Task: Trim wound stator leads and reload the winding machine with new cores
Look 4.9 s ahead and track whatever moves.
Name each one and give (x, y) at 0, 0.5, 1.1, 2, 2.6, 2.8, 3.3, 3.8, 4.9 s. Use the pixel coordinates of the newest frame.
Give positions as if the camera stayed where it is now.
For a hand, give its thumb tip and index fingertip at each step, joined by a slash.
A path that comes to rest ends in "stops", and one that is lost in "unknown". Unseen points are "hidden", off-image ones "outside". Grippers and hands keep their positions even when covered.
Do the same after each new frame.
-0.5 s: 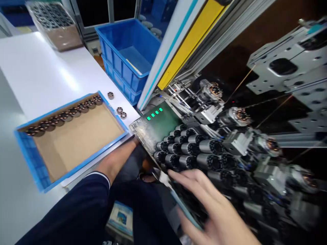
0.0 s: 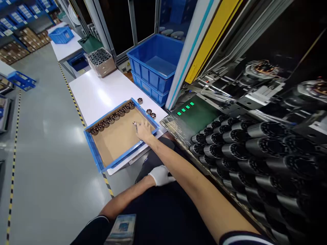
blue-handled cutting pliers: (136, 125) (142, 128) stops
copper-wound stator: (263, 67) (263, 67) hidden hidden (198, 120) (191, 123) (204, 123) (231, 123) (231, 123)
copper-wound stator: (319, 88) (319, 88) (319, 88) outside outside (225, 103) (213, 110) (203, 116) (203, 116)
left hand: (181, 183)/(180, 177) (235, 160)/(232, 160) (286, 71)/(280, 74) unknown
right hand: (133, 132)/(135, 126) (245, 178)/(227, 153) outside outside (307, 82)/outside (228, 114)/(233, 110) (309, 99)/(289, 89) outside outside

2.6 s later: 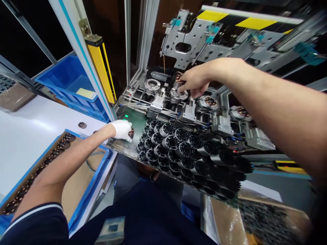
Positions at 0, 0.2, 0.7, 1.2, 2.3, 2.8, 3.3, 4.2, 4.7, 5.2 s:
copper-wound stator: (131, 134) (129, 137) (126, 138) (123, 139) stops
copper-wound stator: (180, 79) (142, 114) (138, 120) (135, 127) stops
copper-wound stator: (208, 101) hidden hidden hidden hidden (132, 130) (126, 131) stops
copper-wound stator: (242, 112) (242, 112) (242, 112) (242, 112) (242, 111) (187, 134) (125, 142) (128, 142) stops
unwound silver and black core: hidden hidden hidden hidden hidden hidden hidden hidden (164, 89) (162, 96)
unwound silver and black core: hidden hidden hidden hidden hidden hidden hidden (233, 132) (209, 101) (196, 107)
left hand: (131, 141)/(126, 134) (129, 145)/(124, 137) (141, 134)/(142, 126) (227, 107)/(230, 96) unknown
right hand: (167, 94)/(179, 92) (144, 124)/(147, 118) (169, 109)/(161, 102) (264, 119)/(262, 114) (238, 116)/(244, 116) (197, 155)/(198, 151) (127, 157)/(129, 151) (213, 142)/(226, 122) (197, 108)/(206, 93) (188, 113)/(193, 102)

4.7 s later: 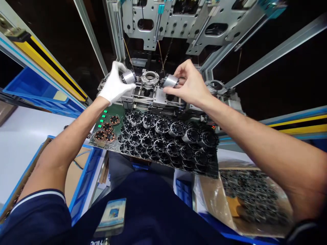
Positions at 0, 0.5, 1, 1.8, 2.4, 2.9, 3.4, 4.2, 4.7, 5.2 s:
unwound silver and black core: (128, 78) (128, 85) (126, 98) (142, 166) (129, 70) (119, 67) (120, 69) (122, 72) stops
unwound silver and black core: (171, 82) (162, 90) (167, 105) (193, 184) (170, 76) (151, 71) (149, 74) stops
left hand: (133, 85)/(127, 69) (133, 91)/(128, 76) (132, 107)/(123, 81) (155, 200)/(144, 130) (134, 89)/(134, 58) (123, 75)/(120, 63) unknown
right hand: (161, 91)/(168, 74) (156, 97)/(161, 85) (158, 122)/(169, 90) (180, 200)/(190, 149) (161, 97)/(167, 63) (145, 82)/(147, 69) (147, 82)/(147, 71) (181, 138)/(175, 115) (174, 138)/(172, 120) (167, 138)/(162, 113)

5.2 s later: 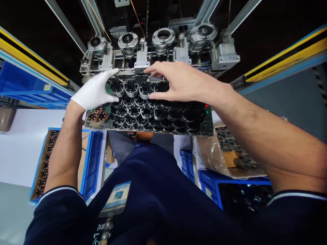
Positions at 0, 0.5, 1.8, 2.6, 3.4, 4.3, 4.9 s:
unwound silver and black core: hidden hidden hidden (120, 107) (138, 52) (138, 58) (181, 17)
unwound silver and black core: hidden hidden hidden (134, 109) (186, 46) (196, 44) outside
left hand: (127, 99)/(120, 69) (122, 97)/(121, 79) (157, 100)/(163, 80) (127, 119)/(122, 115) (143, 58)/(140, 39) (150, 58)/(140, 49) (208, 25)/outside
right hand: (148, 99)/(140, 74) (133, 98)/(127, 83) (174, 101)/(170, 84) (137, 116)/(137, 116) (179, 52)/(186, 37) (182, 59)/(192, 39) (266, 27)/outside

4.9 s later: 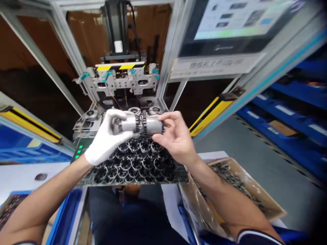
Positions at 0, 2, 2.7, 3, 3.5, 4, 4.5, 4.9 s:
copper-wound stator: (72, 172) (72, 172) (72, 172) (72, 172) (72, 172) (69, 176) (61, 211) (106, 229)
unwound silver and black core: (130, 124) (135, 107) (134, 112) (134, 112) (134, 112) (134, 112) (134, 112) hidden
unwound silver and black core: (154, 125) (156, 108) (153, 113) (152, 113) (153, 113) (153, 113) (153, 113) hidden
left hand: (134, 135)/(123, 120) (133, 112)/(136, 105) (91, 116)/(95, 103) (89, 124)/(93, 111) (83, 129)/(81, 118) (79, 177)/(74, 168) (78, 203)/(71, 194) (115, 240)/(118, 209)
right hand: (151, 138)/(159, 122) (153, 110)/(156, 105) (155, 124)/(153, 109) (151, 120)/(149, 107) (148, 120)/(147, 107) (176, 164)/(176, 158) (175, 166)/(175, 164) (121, 226)/(107, 236)

